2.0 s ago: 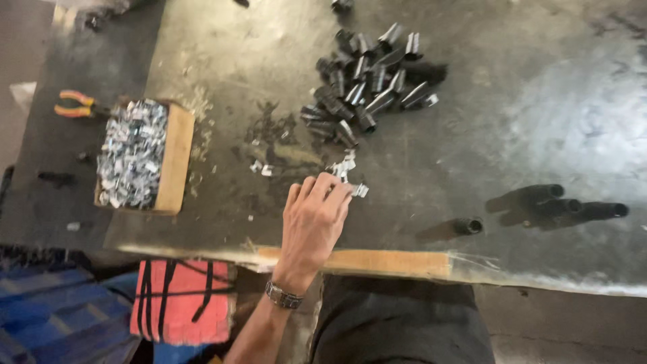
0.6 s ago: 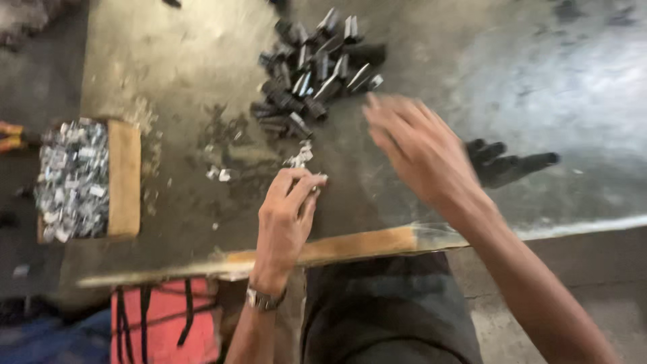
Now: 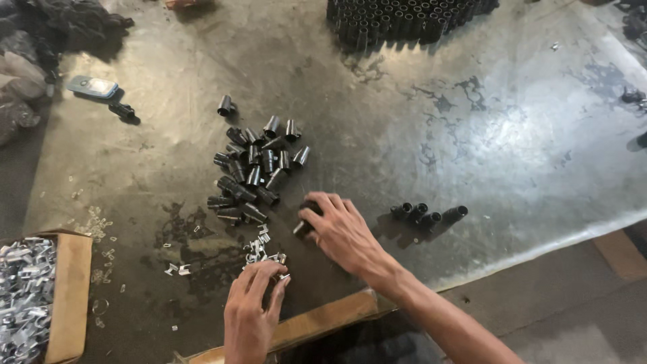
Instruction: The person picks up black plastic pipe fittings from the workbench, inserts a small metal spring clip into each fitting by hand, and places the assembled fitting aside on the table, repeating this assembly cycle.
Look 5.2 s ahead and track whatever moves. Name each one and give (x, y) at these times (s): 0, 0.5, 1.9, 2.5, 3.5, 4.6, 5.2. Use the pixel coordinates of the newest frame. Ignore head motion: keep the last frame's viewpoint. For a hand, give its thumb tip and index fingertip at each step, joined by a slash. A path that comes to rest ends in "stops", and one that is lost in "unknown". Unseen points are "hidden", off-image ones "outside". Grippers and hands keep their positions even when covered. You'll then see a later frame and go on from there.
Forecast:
black plastic pipe fitting: (311, 208) (325, 259) (338, 295) (339, 293) (372, 246) stops
black plastic pipe fitting: (303, 227) (311, 216) (311, 216) (311, 216) (312, 217) (320, 294) (324, 292)
metal spring clip: (283, 276) (282, 286) (322, 298) (331, 294) hidden hidden hidden
metal spring clip: hidden hidden hidden hidden (285, 265) (311, 297) (324, 296)
left hand: (285, 280)/(280, 271) (286, 294)/(274, 275) (327, 308)/(314, 288) (339, 309)/(327, 276) (290, 267)/(286, 255) (320, 307)/(309, 284) (335, 315)/(308, 259)
right hand: (313, 236)/(299, 211) (331, 266)/(326, 255) (340, 314)/(335, 284) (342, 305)/(337, 281) (320, 233)/(300, 212) (329, 313)/(317, 279) (327, 309)/(323, 278)

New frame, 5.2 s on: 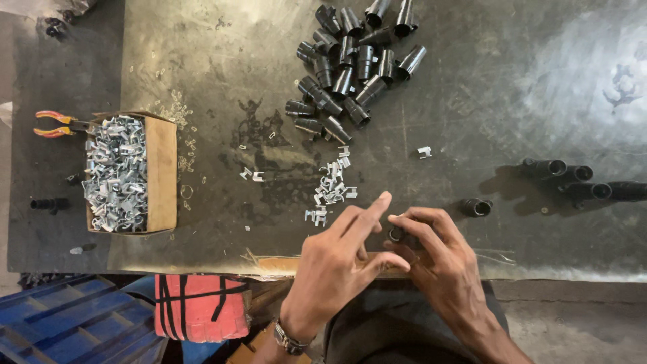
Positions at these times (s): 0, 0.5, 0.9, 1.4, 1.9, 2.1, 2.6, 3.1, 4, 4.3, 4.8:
black plastic pipe fitting: (398, 234) (481, 229) stops
black plastic pipe fitting: (356, 110) (356, 110) (356, 110) (394, 174) (407, 245) (396, 242) (391, 237) (397, 233) (388, 235) (390, 236) (397, 240)
metal spring clip: (425, 153) (431, 149) (304, 185) (324, 209) (377, 241) (377, 244) (382, 236) (395, 232) (382, 233) (384, 230) (391, 232)
left hand: (406, 262)/(389, 197) (424, 166)/(430, 147) (310, 190)/(301, 175) (336, 216)/(328, 194) (381, 252)/(372, 228) (381, 257)/(372, 233) (387, 254)/(381, 219) (394, 250)/(387, 221) (366, 238)/(373, 224) (362, 237)/(376, 226) (383, 245)/(382, 231)
right hand: (395, 246)/(399, 216) (467, 237)/(496, 218) (379, 229)/(378, 205) (392, 189)/(395, 152) (407, 262)/(402, 230) (394, 254)/(394, 225) (395, 251)/(394, 220) (394, 250)/(398, 219) (389, 252)/(388, 221) (390, 250)/(387, 226) (404, 248)/(389, 238)

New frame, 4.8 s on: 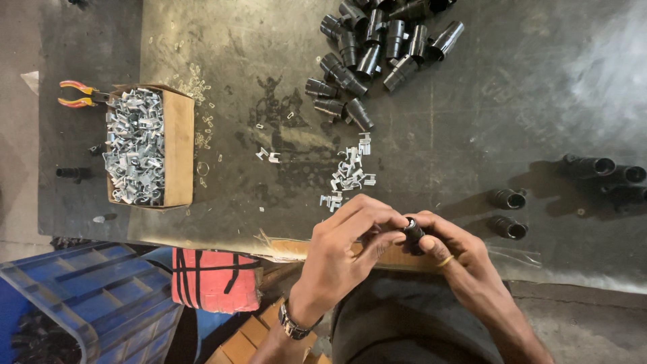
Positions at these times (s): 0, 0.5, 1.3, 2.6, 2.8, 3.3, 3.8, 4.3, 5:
black plastic pipe fitting: (413, 231) (412, 229) (370, 241) (367, 246) (366, 247) (363, 248) (361, 246) (362, 241) (365, 242)
metal spring clip: (408, 223) (371, 235) (263, 265) (258, 253) (258, 253) (261, 255) (259, 255) (259, 253) (258, 250)
left hand: (398, 235)/(399, 221) (364, 241)/(354, 233) (262, 268)/(264, 258) (256, 255)/(255, 255) (256, 254)/(259, 257) (258, 251)/(256, 259) (257, 258)/(255, 257) (273, 251)/(271, 253) (256, 248)/(255, 253)
right hand: (420, 239)/(405, 228) (416, 238)/(406, 220) (371, 252)/(364, 228) (366, 259)/(361, 233) (366, 260)/(361, 233) (362, 260)/(359, 234) (364, 259)/(357, 232) (363, 249)/(354, 225) (366, 253)/(359, 226)

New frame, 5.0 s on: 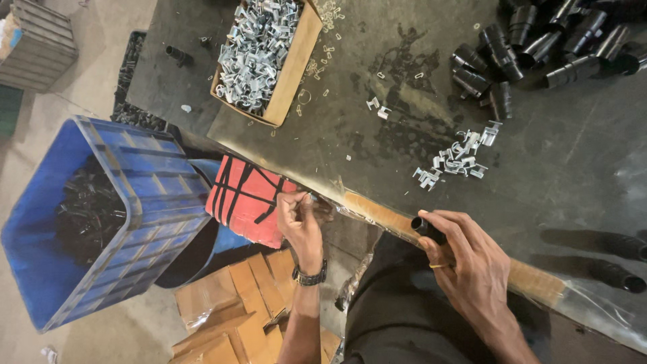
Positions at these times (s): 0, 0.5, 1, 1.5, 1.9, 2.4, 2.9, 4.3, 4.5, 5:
black plastic pipe fitting: (428, 230) (427, 230) (430, 225) (433, 230) (434, 232) (432, 235) (438, 236) (464, 253) stops
metal spring clip: (307, 196) (311, 200) (298, 215) (347, 222) (367, 227) (385, 233) hidden (205, 43) stops
metal spring clip: hidden hidden hidden hidden hidden hidden hidden (410, 229) (448, 242) (451, 247)
left hand: (306, 193)/(304, 197) (310, 199)/(306, 200) (296, 211)/(293, 202) (343, 222)/(351, 210) (363, 225)/(375, 217) (378, 227)/(395, 227) (225, 121)/(219, 118) (424, 224)/(418, 214) (446, 254)/(448, 233) (454, 262)/(455, 241)
right hand: (420, 241)/(426, 213) (421, 240)/(425, 214) (424, 235)/(429, 210) (426, 240)/(431, 215) (429, 243)/(436, 219) (428, 246)/(437, 222) (429, 246)/(434, 220) (449, 261)/(472, 238) (453, 262)/(474, 237) (459, 259)/(474, 237)

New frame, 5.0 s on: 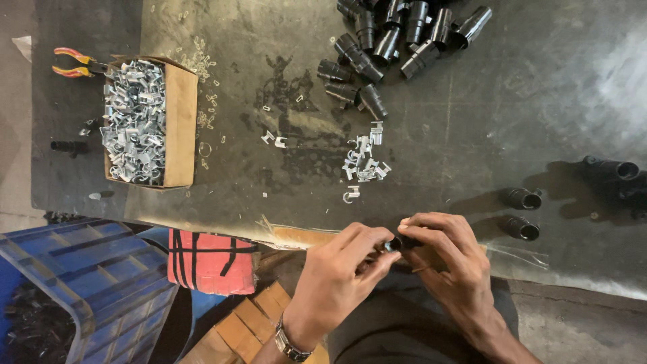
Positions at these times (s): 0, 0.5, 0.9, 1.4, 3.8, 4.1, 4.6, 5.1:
black plastic pipe fitting: (403, 242) (405, 238) (405, 236) (447, 208) hidden hidden hidden hidden
metal spring clip: (389, 245) (394, 240) (400, 236) hidden hidden hidden hidden hidden
bunch of black pipe fittings: (356, 71) (356, 71) (356, 71) (356, 71) (356, 71) (356, 71) (356, 71) (375, 65)
left hand: (397, 257)/(390, 238) (395, 251)/(394, 233) (406, 257)/(398, 213) (452, 226)/(452, 194) outside (262, 58)/(252, 39) (334, 172)/(315, 134) (377, 191)/(355, 137)
right hand: (406, 249)/(408, 226) (408, 245)/(410, 224) (403, 246)/(413, 218) (478, 272)/(548, 267) outside (415, 109)/outside (385, 109)/(371, 46) (331, 128)/(296, 67)

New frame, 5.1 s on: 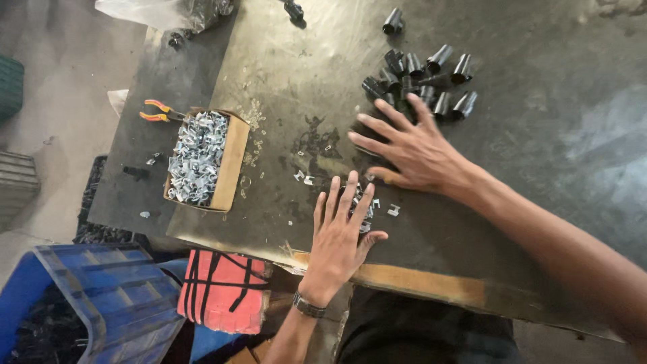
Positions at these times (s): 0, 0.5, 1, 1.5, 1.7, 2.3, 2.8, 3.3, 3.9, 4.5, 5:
black plastic pipe fitting: hidden (459, 213) (480, 276) (465, 288) (461, 289) (458, 286) (458, 283) (519, 282) (604, 223) (589, 216) (589, 216)
metal spring clip: hidden (390, 209) (397, 259) (427, 279) (438, 286) (454, 284) (452, 283) hidden hidden hidden hidden
metal spring clip: hidden hidden hidden hidden hidden hidden hidden hidden (372, 210) (377, 238) (365, 252)
bunch of black pipe fittings: (389, 126) (467, 168) (469, 176) stops
left hand: (387, 234)/(371, 184) (395, 228)/(394, 203) (400, 265)/(403, 246) (429, 292)/(426, 277) (440, 297)/(435, 276) (455, 303)/(451, 265) (450, 295)/(443, 279) (421, 265)/(412, 241) (373, 222)/(371, 214) (378, 246)/(377, 231) (376, 251)/(369, 245)
right hand: (352, 172)/(329, 124) (450, 233)/(441, 200) (468, 285)/(467, 262) (451, 299)/(464, 274) (449, 300)/(463, 276) (454, 295)/(464, 273) (452, 293)/(462, 272) (492, 280)/(516, 265) (587, 237)/(623, 221) (574, 254)/(629, 212) (546, 256)/(571, 238)

